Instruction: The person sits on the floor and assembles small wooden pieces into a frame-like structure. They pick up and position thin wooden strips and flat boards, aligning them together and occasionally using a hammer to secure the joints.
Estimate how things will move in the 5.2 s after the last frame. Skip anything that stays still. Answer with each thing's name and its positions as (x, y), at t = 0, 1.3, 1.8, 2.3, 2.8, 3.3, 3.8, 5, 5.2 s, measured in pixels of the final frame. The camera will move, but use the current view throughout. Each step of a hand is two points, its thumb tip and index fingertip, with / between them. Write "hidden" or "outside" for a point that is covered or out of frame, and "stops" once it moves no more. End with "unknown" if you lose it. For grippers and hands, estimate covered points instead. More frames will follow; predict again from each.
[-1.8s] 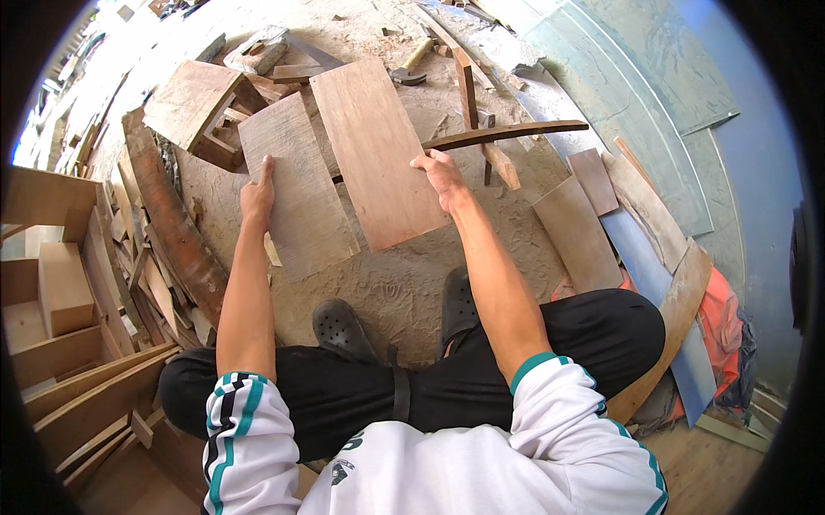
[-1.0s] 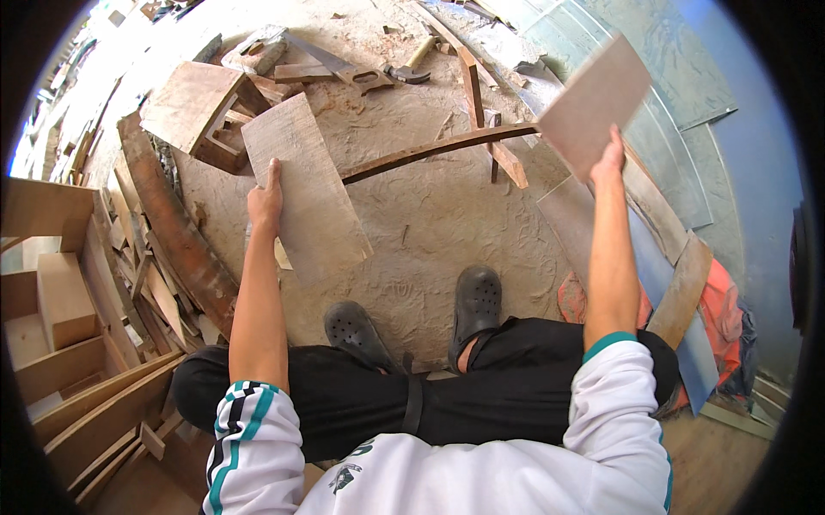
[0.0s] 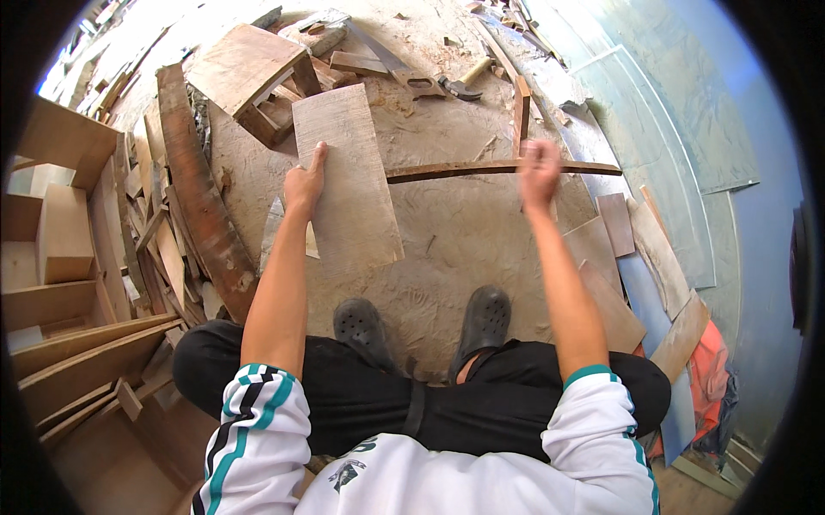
grey-brown wooden board: (346, 178) (353, 179) (477, 219) (520, 269) (545, 255) stops
left hand: (325, 144)/(311, 177) (305, 168)/(327, 180) (320, 169)/(338, 183) (325, 167)/(335, 184) (305, 168)/(330, 191) (325, 180)/(307, 199) (340, 202)/(312, 176) (347, 191)/(312, 164) (349, 190)/(312, 162)
right hand: (530, 144)/(530, 148) (373, 181)/(377, 183) (500, 186)/(526, 199) (532, 244)/(552, 254) (575, 226)/(583, 228) (550, 173)/(551, 150) (552, 170)/(543, 154) stops

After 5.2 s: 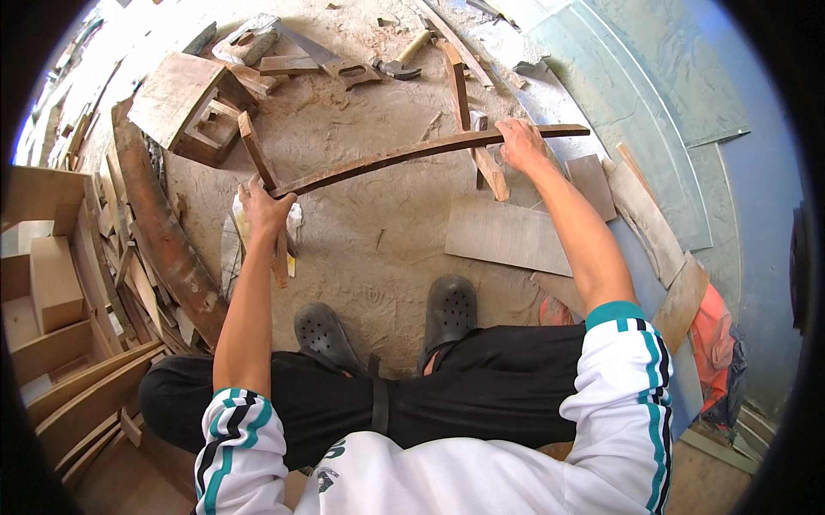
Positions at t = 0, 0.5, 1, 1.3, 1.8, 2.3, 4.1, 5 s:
grey-brown wooden board: (511, 236) (511, 236) (511, 236) (511, 236) (511, 236) (511, 236) (494, 255) (456, 262)
pinkish plywood board: (565, 291) (565, 291) (565, 291) (565, 291) (565, 291) hidden (557, 334) (538, 331)
wide board with blue stain: (555, 212) (555, 212) (555, 212) (555, 212) (555, 212) (555, 212) (555, 212) (590, 270)
left hand: (292, 196)/(253, 175) (313, 146)/(293, 132) (313, 73)/(312, 93) (344, 61)/(351, 93) (373, 56)/(369, 82) (497, 119)/(477, 128) (489, 241)/(483, 232) (462, 243)/(438, 236)
right hand: (507, 146)/(499, 124) (563, 159)/(570, 138) (544, 61)/(562, 76) (482, 37)/(525, 57) (529, 116)/(549, 124) (609, 170)/(616, 182) (556, 345)/(559, 338) (581, 271)/(603, 256)

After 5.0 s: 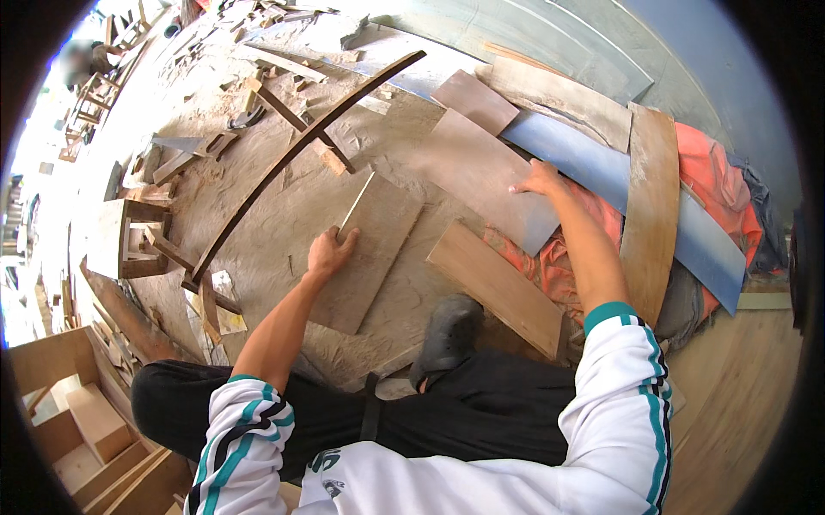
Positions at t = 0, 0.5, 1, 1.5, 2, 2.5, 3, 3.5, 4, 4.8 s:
grey-brown wooden board: (365, 251) (364, 254) (371, 250) (350, 253) (340, 249) (328, 263) (248, 244) (200, 261) (205, 266) (206, 259)
wide board with blue stain: (492, 180) (451, 194) (454, 189) (448, 182) (464, 47) (355, 74) (300, 70) (274, 145) (265, 183) (250, 200)
left hand: (356, 232)/(340, 238) (348, 230)/(338, 241) (352, 235)/(346, 245) (332, 244)/(332, 255) (317, 242)/(325, 256) (303, 259)/(306, 272) (205, 245)/(228, 256) (160, 262)/(176, 274) (166, 265)/(186, 274) (168, 263)/(185, 272)
right hand: (512, 187)/(531, 159) (497, 206)/(502, 194) (507, 200)/(515, 186) (508, 184)/(518, 173) outside/(518, 1) (341, 23)/(381, 34) (289, 32)/(317, 34) (268, 112)/(290, 116) (267, 146)/(293, 148) (254, 155)/(279, 168)

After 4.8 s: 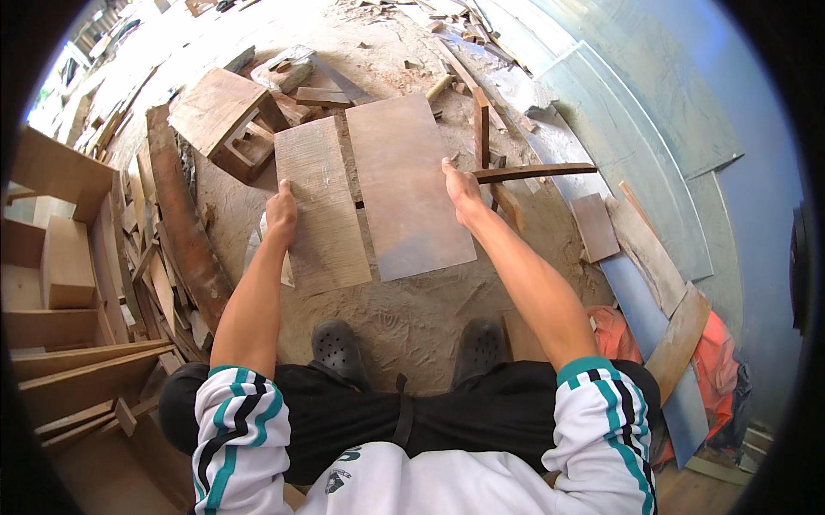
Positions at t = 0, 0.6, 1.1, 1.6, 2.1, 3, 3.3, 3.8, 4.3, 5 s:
wide board with blue stain: (407, 187) (413, 183) (423, 187) (419, 188) (413, 186) (405, 185) (411, 186) (423, 194) stops

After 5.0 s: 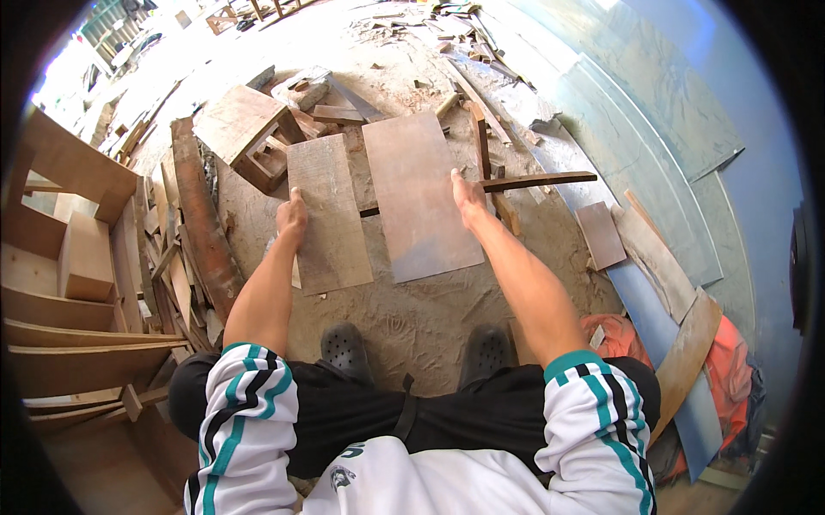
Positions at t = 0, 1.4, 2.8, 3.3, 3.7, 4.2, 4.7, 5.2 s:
grey-brown wooden board: (329, 214) (520, 209) (511, 294) (491, 289) stops
wide board with blue stain: (420, 197) (598, 314) (566, 308) stops
long dark wooden strip: (490, 185) (490, 185) (490, 185) (427, 186) (419, 188) (521, 134) (537, 175) (536, 181)
wooden cross-shaped leg piece: hidden (321, 217) (321, 217) (306, 225) (309, 224) (367, 228) (371, 227) (372, 221)
wooden cross-shaped leg piece: (491, 180) (491, 180) (491, 180) (491, 180) (491, 180) (491, 180) (491, 180) (447, 188)
left hand: (296, 188)/(297, 208) (502, 162)/(493, 183) (515, 273)/(497, 270) (303, 175)/(284, 185) (307, 190)/(306, 212) (338, 200)/(331, 218) (355, 201)/(344, 218) (363, 207)/(353, 218)
right hand: (456, 169)/(462, 189) (614, 282)/(630, 301) (499, 199)/(507, 215) (477, 204)/(494, 185) (476, 194)/(467, 182) (566, 177)/(574, 164) (560, 227)/(569, 220) (438, 184)/(454, 193)

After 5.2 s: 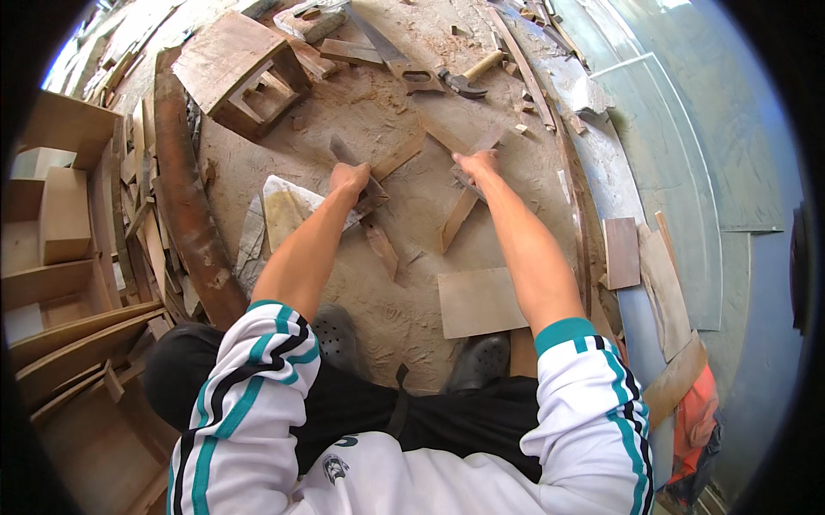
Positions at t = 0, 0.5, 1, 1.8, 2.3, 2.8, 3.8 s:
wooden cross-shaped leg piece: (369, 187) (352, 140) (352, 163) (353, 183) (349, 185) (338, 182) (342, 175)
wooden cross-shaped leg piece: (469, 174) (497, 121) (478, 156) (475, 176) (475, 181) (471, 178) (493, 137)
left hand: (360, 169)/(347, 179) (342, 115)/(342, 118) (354, 165)/(353, 155) (370, 199)/(358, 187) (346, 237)/(348, 186) (342, 178)/(331, 180) (327, 179)/(317, 166)
right hand: (452, 151)/(468, 163) (493, 121)/(495, 125) (484, 170)/(488, 154) (489, 190)/(482, 175) (464, 189)/(470, 178) (469, 183)/(474, 178) (512, 144)/(506, 126)

